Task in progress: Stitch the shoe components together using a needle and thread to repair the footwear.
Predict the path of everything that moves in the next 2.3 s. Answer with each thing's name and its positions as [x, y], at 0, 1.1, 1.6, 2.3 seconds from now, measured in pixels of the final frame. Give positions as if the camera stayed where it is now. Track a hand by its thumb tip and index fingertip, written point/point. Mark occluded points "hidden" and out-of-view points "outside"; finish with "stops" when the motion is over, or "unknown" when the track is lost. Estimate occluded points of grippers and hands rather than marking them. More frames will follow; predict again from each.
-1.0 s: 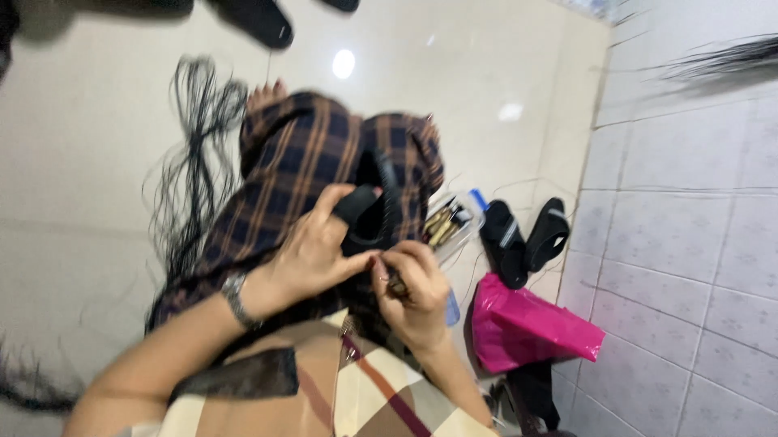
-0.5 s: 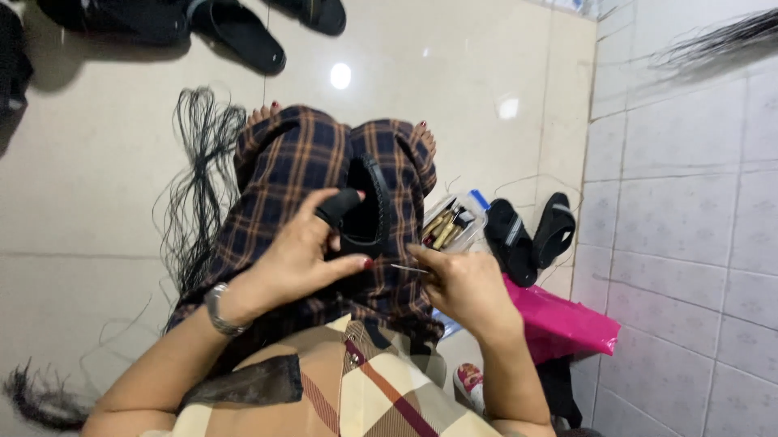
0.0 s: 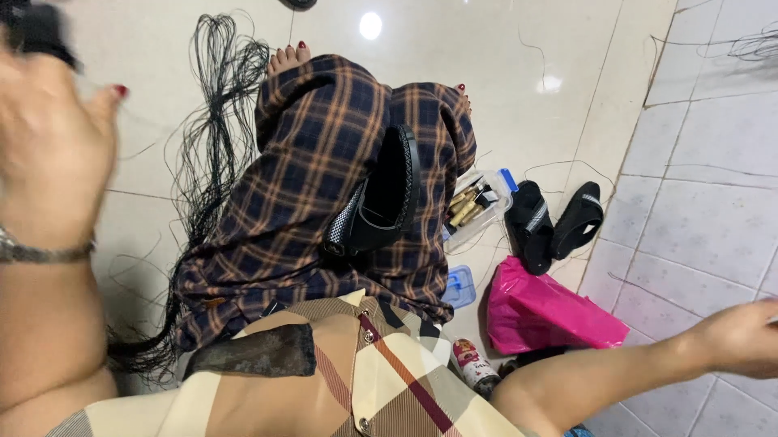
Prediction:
black sandal with striped strap: [381, 194] [411, 208] [410, 251] [383, 168]
wooden-handled stitching awl: hidden hidden [514, 284] [413, 177]
left hand: [128, 78]/[56, 16] [359, 218]/[342, 230] [341, 282]/[362, 250] [369, 233]/[377, 185]

